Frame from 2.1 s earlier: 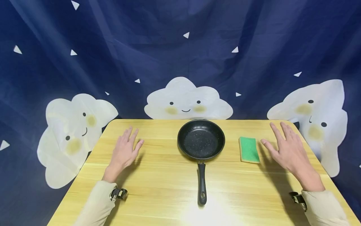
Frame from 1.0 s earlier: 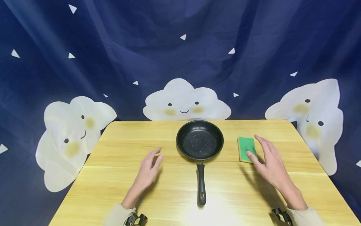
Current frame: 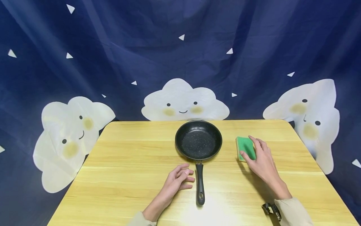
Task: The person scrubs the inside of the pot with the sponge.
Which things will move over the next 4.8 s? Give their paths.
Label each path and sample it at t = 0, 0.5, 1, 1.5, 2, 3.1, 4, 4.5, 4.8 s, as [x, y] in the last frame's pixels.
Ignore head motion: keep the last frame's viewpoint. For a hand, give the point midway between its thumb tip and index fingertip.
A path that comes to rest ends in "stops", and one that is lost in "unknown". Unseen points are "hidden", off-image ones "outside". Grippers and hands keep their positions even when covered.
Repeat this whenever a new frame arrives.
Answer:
green and yellow sponge: [246, 149] [246, 149] [245, 149] [243, 148] [244, 147] [232, 139] [208, 140] [205, 142] [201, 143]
left hand: [188, 168] [196, 170] [202, 173] stops
right hand: [245, 145] [245, 143] [243, 141] [239, 145] [242, 144] [230, 138] [206, 142] [203, 144] [199, 146]

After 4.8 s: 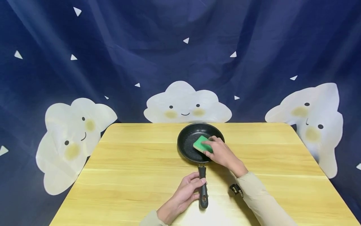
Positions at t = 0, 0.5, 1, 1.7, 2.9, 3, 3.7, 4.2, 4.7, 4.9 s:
green and yellow sponge: [204, 146] [202, 148] [202, 149] [196, 152] [189, 147] [188, 147] [188, 143] [191, 138] [195, 136] [197, 135]
right hand: [202, 148] [201, 150] [200, 151] [194, 154] [186, 148] [185, 147] [185, 142] [188, 140] [193, 137] [196, 137]

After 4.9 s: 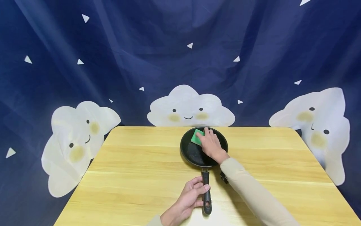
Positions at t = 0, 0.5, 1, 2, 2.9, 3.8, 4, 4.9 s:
green and yellow sponge: [200, 138] [206, 137] [209, 139] [212, 146] [210, 152] [203, 157] [200, 157] [194, 156]
right hand: [199, 141] [206, 140] [209, 142] [211, 149] [208, 155] [200, 159] [198, 160] [190, 154]

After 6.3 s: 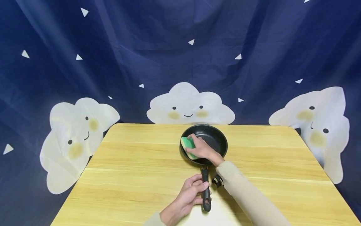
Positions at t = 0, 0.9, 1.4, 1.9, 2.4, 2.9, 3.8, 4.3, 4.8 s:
green and yellow sponge: [190, 148] [192, 142] [196, 139] [198, 137] [204, 137] [208, 139] [207, 148] [205, 151] [202, 153]
right hand: [185, 144] [188, 138] [192, 138] [196, 138] [202, 139] [207, 142] [205, 148] [203, 151] [199, 152]

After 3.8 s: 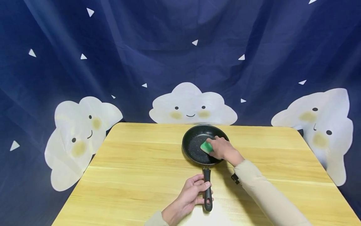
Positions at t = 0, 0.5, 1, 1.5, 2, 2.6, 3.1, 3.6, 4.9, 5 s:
green and yellow sponge: [209, 148] [207, 151] [204, 153] [200, 153] [196, 154] [193, 149] [193, 145] [196, 142] [208, 138] [209, 138]
right hand: [207, 148] [205, 151] [201, 152] [196, 152] [191, 151] [188, 145] [188, 141] [192, 139] [205, 139] [207, 140]

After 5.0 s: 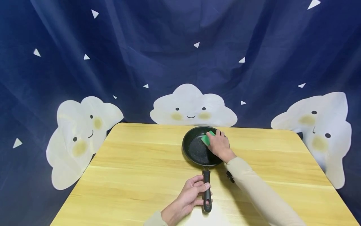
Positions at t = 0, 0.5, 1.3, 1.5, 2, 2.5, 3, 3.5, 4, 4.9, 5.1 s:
green and yellow sponge: [209, 139] [212, 141] [211, 149] [210, 151] [207, 154] [202, 157] [198, 157] [195, 153] [193, 149] [196, 143] [197, 142]
right hand: [207, 141] [209, 141] [208, 149] [207, 151] [203, 153] [198, 156] [193, 154] [190, 151] [189, 145] [192, 140] [194, 139]

